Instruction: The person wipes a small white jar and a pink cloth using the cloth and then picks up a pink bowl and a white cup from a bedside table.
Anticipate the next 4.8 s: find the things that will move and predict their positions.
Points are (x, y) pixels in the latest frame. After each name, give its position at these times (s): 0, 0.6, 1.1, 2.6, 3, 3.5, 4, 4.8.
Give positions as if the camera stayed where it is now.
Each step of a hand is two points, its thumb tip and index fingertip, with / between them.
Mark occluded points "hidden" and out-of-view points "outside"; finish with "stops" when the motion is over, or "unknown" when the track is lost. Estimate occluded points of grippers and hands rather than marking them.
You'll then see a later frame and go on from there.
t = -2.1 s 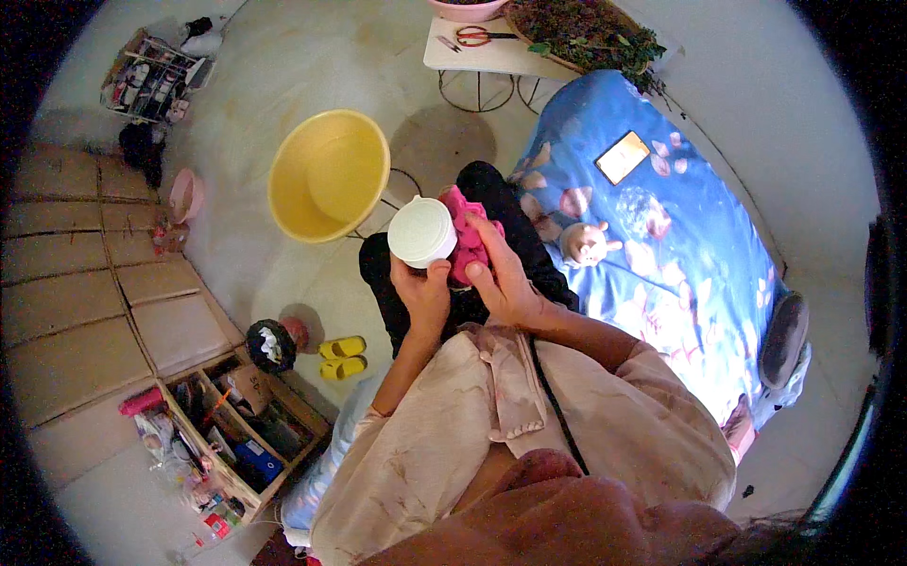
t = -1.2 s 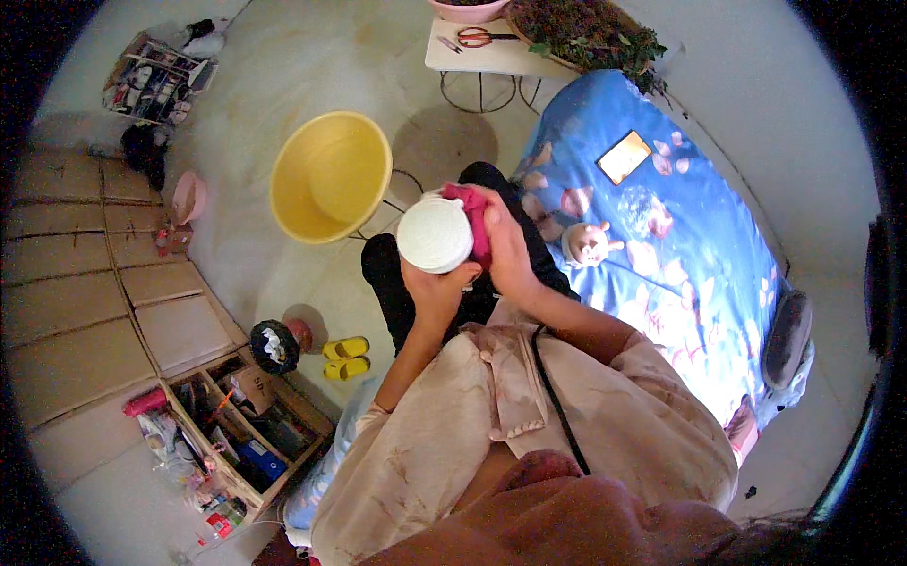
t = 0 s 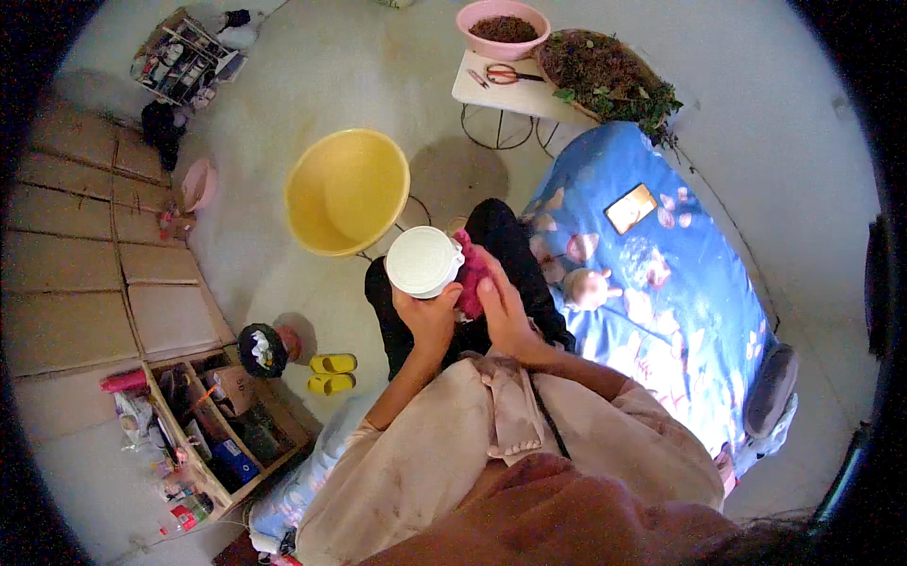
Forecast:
jar with white lid and strap: (424, 263) (461, 269) (469, 281) (460, 265) (480, 276) (475, 276) (474, 299) (460, 297)
pink cloth: (471, 275) (494, 307) (450, 235) (493, 310) (478, 237) (502, 324) (492, 257) (576, 242)
left hand: (461, 281)/(412, 251) (490, 289)/(435, 246) (507, 302)/(456, 252) (490, 279)/(444, 235) (512, 290)/(466, 248) (500, 287)/(465, 254) (511, 310)/(468, 260) (488, 320)/(453, 272)
right hand: (479, 275)/(472, 244) (498, 246)/(472, 239) (506, 230)/(474, 230) (491, 244)/(467, 240) (506, 256)/(491, 240) (510, 263)/(487, 256) (516, 263)/(497, 252) (616, 219)/(580, 208)

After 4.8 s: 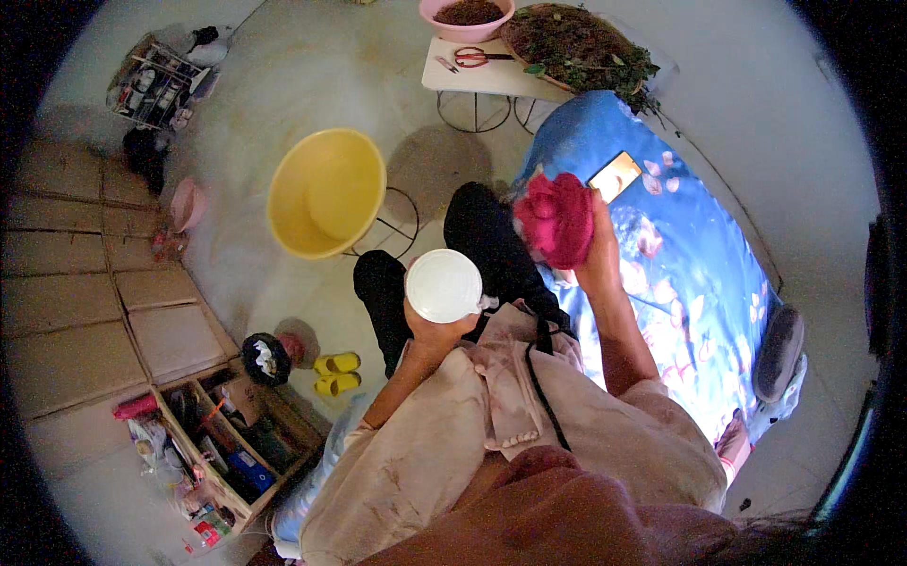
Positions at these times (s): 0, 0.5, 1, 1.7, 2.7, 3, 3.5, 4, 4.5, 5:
jar with white lid and strap: (444, 286) (439, 289) (439, 270) (424, 270) (446, 269) (438, 273) (457, 278) (471, 290) (440, 273) (446, 285)
pink cloth: (556, 219) (474, 268) (474, 245) (474, 264) (488, 254) (476, 240) (501, 298) (481, 248) (502, 243) (450, 238)
left hand: (475, 306)/(434, 261) (477, 305)/(426, 256) (471, 286)/(435, 249) (462, 280)/(406, 252) (480, 289)/(428, 248) (481, 292)/(427, 245) (486, 290)/(439, 242) (497, 290)/(451, 243) (470, 286)/(427, 250) (478, 298)/(425, 251)
right hand: (595, 191)/(558, 184) (484, 249)/(456, 249) (498, 250)/(470, 220) (480, 241)/(453, 230) (498, 239)/(472, 223) (495, 235)/(464, 216) (486, 250)/(469, 250) (500, 242)/(471, 247) (534, 232)/(507, 217) (472, 228)/(448, 234)

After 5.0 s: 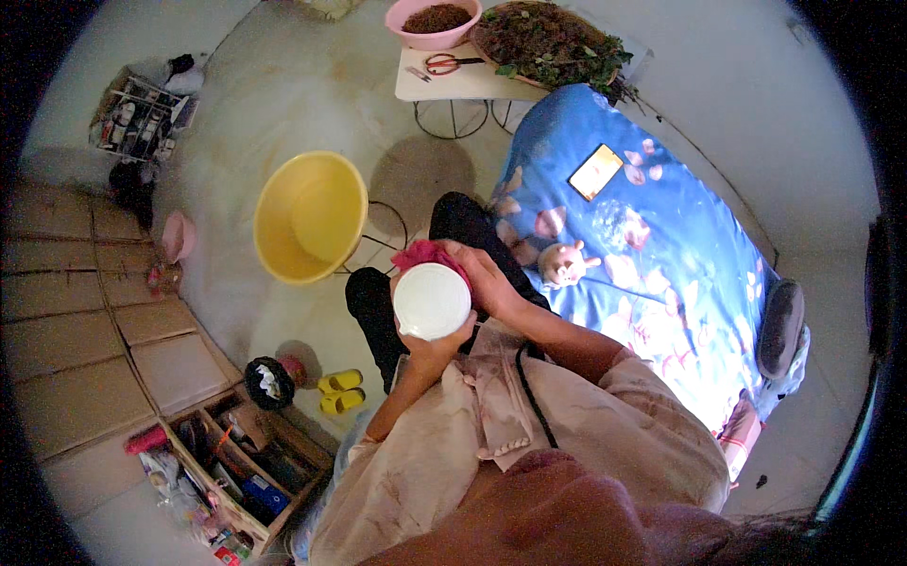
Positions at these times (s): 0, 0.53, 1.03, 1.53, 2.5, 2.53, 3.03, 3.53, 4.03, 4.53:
jar with white lid and strap: (431, 301) (444, 308) (426, 283) (434, 299) (452, 296) (456, 298) (468, 302) (474, 308) (457, 309) (446, 310)
pink cloth: (428, 255) (475, 280) (489, 298) (441, 257) (486, 253) (481, 249) (454, 263) (438, 261) (462, 269) (465, 245)
left hand: (464, 311)/(406, 270) (477, 313)/(435, 269) (458, 292)/(410, 258) (465, 310)/(424, 267) (481, 316)/(434, 275) (482, 316)/(436, 274) (485, 321)/(453, 277) (490, 317)/(448, 277) (484, 327)/(432, 280) (476, 323)/(430, 279)
right hand: (449, 243)/(427, 251) (467, 251)/(448, 265) (500, 260)/(488, 257) (463, 250)/(439, 243) (510, 227)/(481, 213) (503, 234)/(477, 218) (476, 263)/(454, 267) (461, 250)/(436, 248) (472, 276)/(457, 267) (482, 253)/(467, 229)

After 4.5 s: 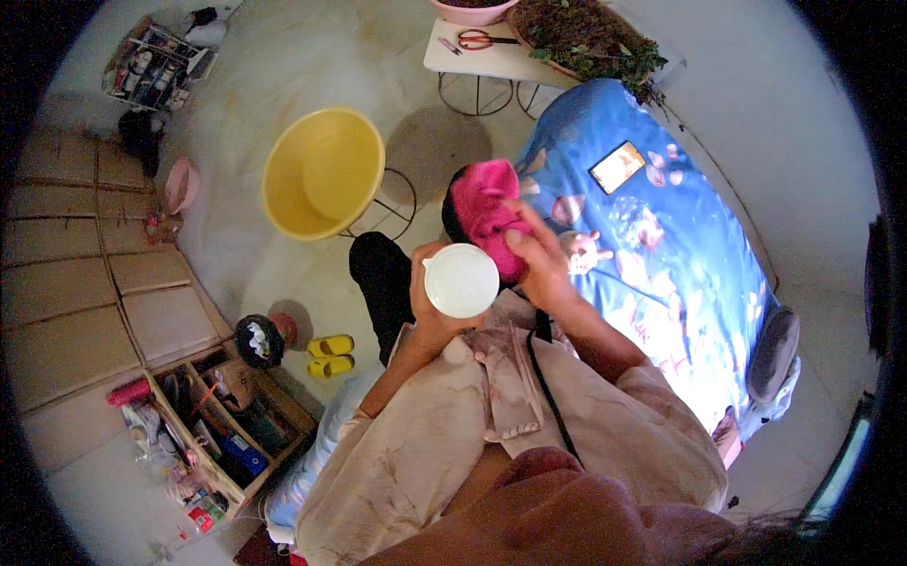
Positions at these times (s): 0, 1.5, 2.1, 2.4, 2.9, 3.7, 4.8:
jar with white lid and strap: (461, 280) (417, 251) (433, 251) (431, 247) (432, 264) (440, 248) (456, 257)
pink cloth: (490, 215) (528, 250) (481, 231) (477, 243) (431, 221) (472, 239) (459, 223)
left hand: (489, 297)/(448, 246) (442, 268)/(418, 232) (463, 269)/(430, 229) (461, 263)/(424, 224) (467, 284)/(415, 233) (479, 255)/(444, 218) (483, 262)/(446, 219)
right hand: (507, 226)/(493, 200) (516, 241)/(524, 232) (476, 261)/(467, 216) (496, 289)/(472, 234) (471, 219)/(433, 215) (479, 275)/(468, 245) (454, 229)/(449, 203)

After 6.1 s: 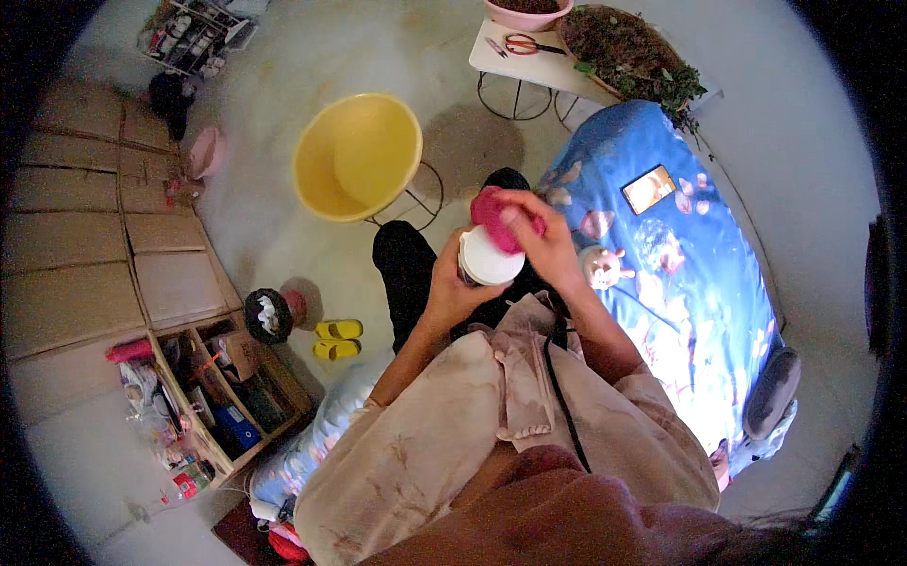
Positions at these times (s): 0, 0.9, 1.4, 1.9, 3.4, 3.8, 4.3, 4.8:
jar with white lid and strap: (490, 256) (475, 231) (564, 211) (540, 223) (488, 216) (487, 207) (508, 197) (507, 254)
pink cloth: (502, 218) (456, 194) (450, 232) (490, 232) (486, 294) (504, 286) (471, 267) (482, 220)
left hand: (507, 276)/(481, 226) (506, 258)/(458, 208) (405, 234)/(405, 193) (474, 217)/(498, 200) (447, 218)/(479, 208) (468, 219)/(495, 213) (446, 232)/(468, 226) (492, 246)/(458, 205)
right hand: (505, 215)/(499, 200) (488, 273)/(499, 221) (519, 253)/(540, 193) (500, 264)/(518, 213) (464, 257)/(501, 190) (476, 252)/(483, 177) (482, 240)/(498, 184) (476, 253)/(489, 192)

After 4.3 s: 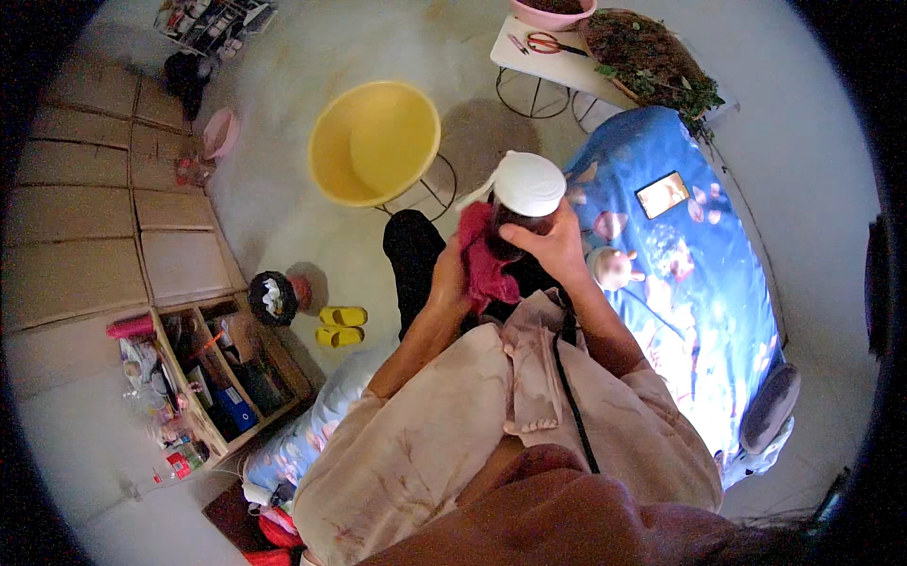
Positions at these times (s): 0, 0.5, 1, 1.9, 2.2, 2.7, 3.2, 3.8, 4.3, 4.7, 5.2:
jar with white lid and strap: (527, 190) (524, 247) (518, 232) (517, 244) (557, 209) (555, 220) (552, 232) (535, 245) (503, 243) (519, 242) (490, 261)
pink cloth: (485, 259) (502, 211) (492, 197) (493, 203) (443, 230) (540, 230) (450, 212) (504, 194) (502, 308) (496, 294) (496, 209)
left hand: (461, 222)/(484, 218) (510, 237)/(479, 193) (499, 205)/(479, 186) (483, 191)/(486, 176) (404, 206)/(439, 186) (537, 234)/(528, 201) (413, 183)/(451, 169) (479, 212)/(509, 204) (483, 230)/(511, 227) (484, 224)/(502, 223) (473, 234)/(492, 232)
right hand: (499, 231)/(518, 177) (492, 243)/(509, 184) (495, 253)/(517, 194) (505, 273)/(524, 210) (527, 241)/(558, 186) (518, 257)/(530, 207) (519, 268)/(551, 199) (495, 260)/(550, 198) (482, 268)/(513, 198) (492, 260)/(524, 202) (476, 277)/(496, 217)

